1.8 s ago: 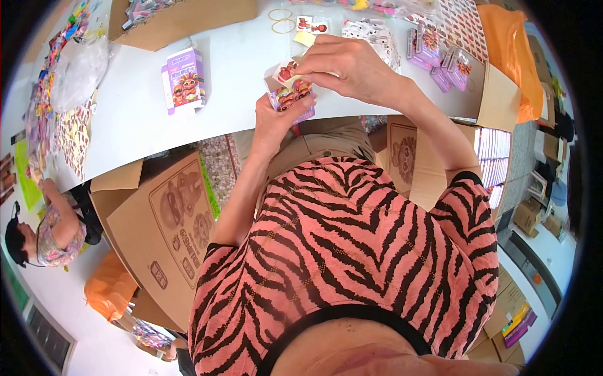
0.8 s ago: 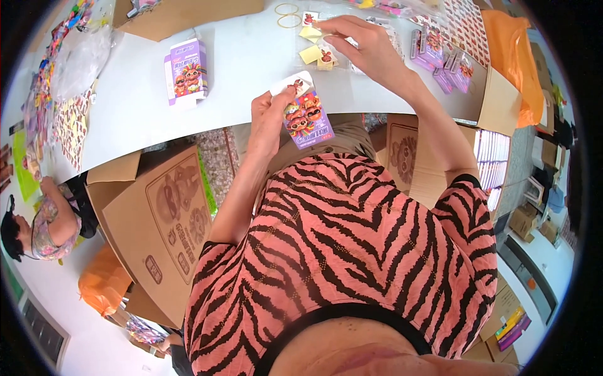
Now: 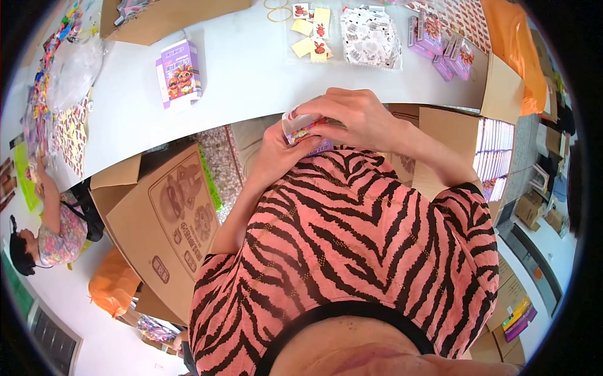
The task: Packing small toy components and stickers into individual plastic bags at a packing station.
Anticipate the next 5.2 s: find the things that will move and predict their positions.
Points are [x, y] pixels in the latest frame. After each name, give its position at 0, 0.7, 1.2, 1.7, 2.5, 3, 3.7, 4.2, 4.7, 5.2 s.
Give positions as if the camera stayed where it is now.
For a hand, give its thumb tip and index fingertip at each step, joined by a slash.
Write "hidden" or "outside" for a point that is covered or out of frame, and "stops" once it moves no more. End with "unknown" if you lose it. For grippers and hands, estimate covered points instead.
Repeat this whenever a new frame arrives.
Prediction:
purple cartoon toy box: [309, 133] [307, 132] [293, 116] [308, 101] [312, 95] [309, 95] [310, 88] [257, 71] [264, 72] [268, 69]
small black and white sticker: hidden hidden hidden hidden [378, 29] [366, 36] [317, 67] hidden hidden hidden
left hand: [316, 138]/[316, 120] [318, 143]/[320, 122] [304, 118]/[307, 99] [323, 108]/[320, 91] [328, 108]/[323, 91] [324, 105]/[320, 89] [325, 97]/[321, 83] [274, 75]/[265, 62] [273, 74]/[259, 58] [277, 71]/[264, 57]
right hand: [316, 127]/[303, 112] [378, 31]/[374, 19] [380, 40]/[375, 31] [378, 29]/[381, 27] [373, 33]/[370, 20] [364, 40]/[366, 35] [331, 75]/[317, 61] outside outside outside

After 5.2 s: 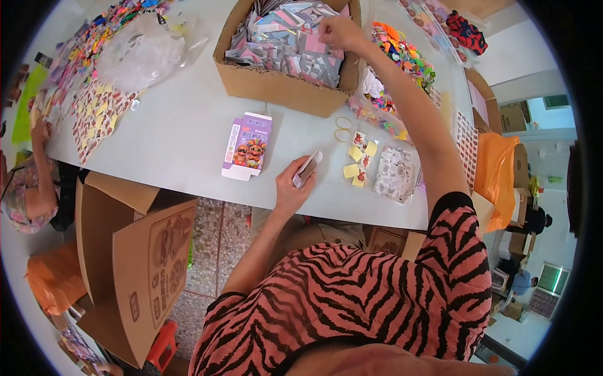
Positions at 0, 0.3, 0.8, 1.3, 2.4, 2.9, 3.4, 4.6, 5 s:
purple cartoon toy box: [306, 170] [302, 167] [307, 178] [316, 192] [316, 199] [308, 196] [314, 194] [318, 193] [320, 193]
pink and grey card packet: [315, 41] [319, 23] [334, 166] [339, 191] [319, 194] [306, 191] [312, 188] [318, 187] [320, 187]
left hand: [312, 174]/[307, 159] [308, 170]/[302, 156] [319, 187]/[315, 169] [328, 200]/[324, 178] [330, 205]/[325, 187] [323, 206]/[318, 189] [328, 204]/[324, 188] stops
right hand: [319, 40]/[322, 34] [340, 18]/[342, 20] [366, 155]/[363, 148] [370, 187]/[367, 184] [381, 161]/[376, 149] [391, 112]/[389, 109] [401, 103]/[401, 102] [382, 101]/[387, 97] [385, 102]/[385, 94]

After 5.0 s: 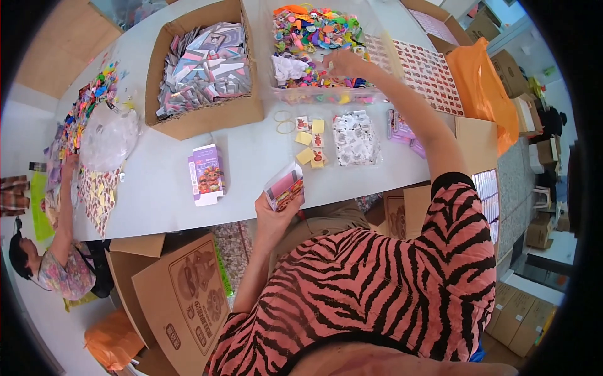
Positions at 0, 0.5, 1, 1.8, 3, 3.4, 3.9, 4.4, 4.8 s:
purple cartoon toy box: [285, 189] [284, 185] [288, 168] [285, 176] [279, 178] [285, 189] [296, 205] [299, 216] [302, 224]
pink and grey card packet: [284, 183] [281, 180] [284, 157] [276, 167] [268, 163] [278, 173] hidden hidden hidden
small bagged toy trinket: hidden [326, 58] [292, 91] [283, 158] hidden hidden hidden hidden hidden
left hand: [297, 197]/[293, 184] [297, 193]/[291, 179] [301, 175]/[296, 161] [303, 183]/[295, 168] [294, 181]/[285, 163] [298, 190]/[290, 173] [290, 210]/[267, 185] [294, 223]/[275, 198] [298, 232]/[284, 211]
right hand: [329, 75]/[326, 67] [328, 62]/[327, 58] [299, 91]/[290, 89] [289, 164]/[275, 154] [297, 171]/[281, 147] [299, 179]/[287, 163] [307, 191]/[299, 181] [309, 205]/[296, 191] [314, 220]/[293, 197]

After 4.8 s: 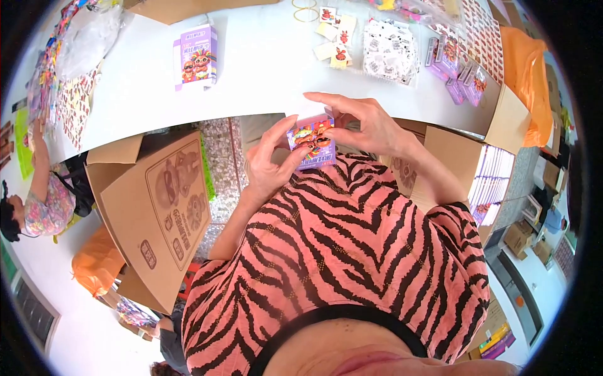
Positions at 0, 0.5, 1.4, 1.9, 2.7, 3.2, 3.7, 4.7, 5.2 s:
purple cartoon toy box: [312, 140] [317, 147] [318, 150] [319, 149] [318, 152] [319, 138] [469, 56] hidden hidden
purple cartoon toy box: [196, 58] [196, 58] [196, 58] [196, 58] [196, 58] [196, 58] [196, 58] [199, 50] [263, 80]
left hand: [303, 147]/[292, 118] [304, 145]/[296, 124] [299, 142]/[300, 124] [300, 133]/[301, 126] [300, 150]/[304, 136] [304, 135]/[299, 116] [283, 109]/[273, 81] [214, 54]/[167, 43] [257, 74]/[240, 34]
right hand: [328, 138]/[307, 103] [331, 136]/[324, 121] [336, 138]/[324, 122] [335, 129]/[326, 124] [338, 146]/[326, 130] [333, 146]/[333, 101] [474, 68]/[486, 53] [409, 63]/[405, 45] [346, 53]/[332, 26]

